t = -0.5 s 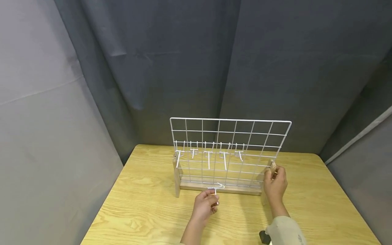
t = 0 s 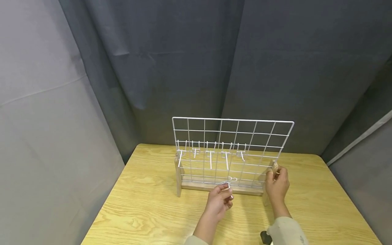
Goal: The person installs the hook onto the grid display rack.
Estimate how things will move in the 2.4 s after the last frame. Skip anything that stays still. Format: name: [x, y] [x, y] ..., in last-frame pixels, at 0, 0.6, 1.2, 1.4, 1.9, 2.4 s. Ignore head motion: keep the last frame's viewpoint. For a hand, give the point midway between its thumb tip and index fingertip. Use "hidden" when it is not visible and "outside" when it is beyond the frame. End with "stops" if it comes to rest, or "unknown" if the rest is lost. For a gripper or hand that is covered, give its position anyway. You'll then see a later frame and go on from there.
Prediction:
white wire hook: [230, 182] [242, 169] [252, 162] [254, 159] [259, 151] [258, 153]
left hand: [236, 186] [248, 173] [257, 166] [259, 162] [264, 154] [262, 156]

